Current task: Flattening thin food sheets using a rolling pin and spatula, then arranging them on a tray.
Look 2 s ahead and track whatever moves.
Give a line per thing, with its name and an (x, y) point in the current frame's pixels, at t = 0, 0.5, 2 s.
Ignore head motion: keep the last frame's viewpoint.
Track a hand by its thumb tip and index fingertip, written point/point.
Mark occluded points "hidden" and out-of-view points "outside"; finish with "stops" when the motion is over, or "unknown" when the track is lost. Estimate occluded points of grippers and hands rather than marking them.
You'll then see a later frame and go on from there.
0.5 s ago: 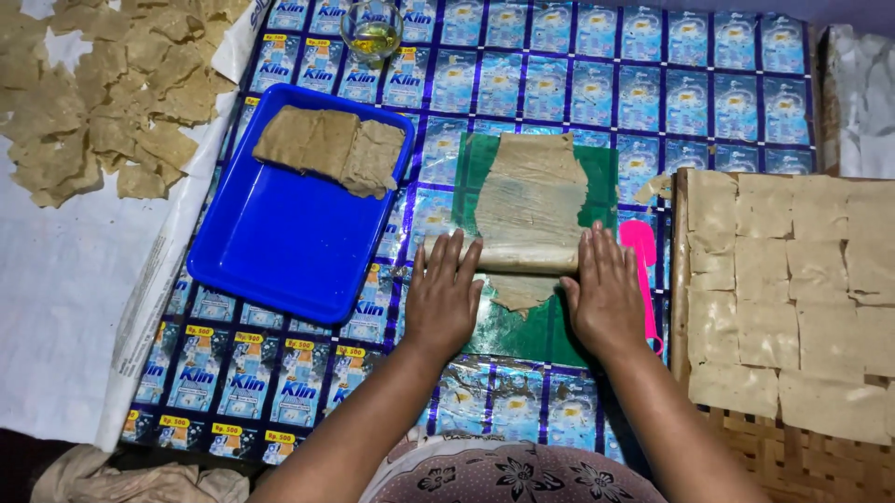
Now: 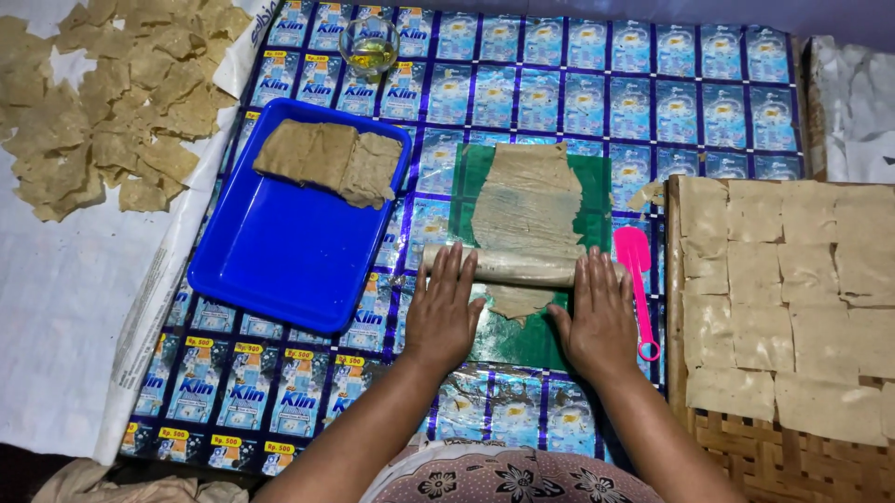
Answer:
wooden rolling pin: (517, 267) (529, 208) (466, 207)
pink plastic spatula: (639, 279) hidden (570, 337)
left hand: (483, 299)/(470, 253) (502, 166)/(481, 130) (460, 276)/(437, 238)
right hand: (553, 306)/(585, 259) (572, 175)/(590, 146) (563, 360)/(579, 354)

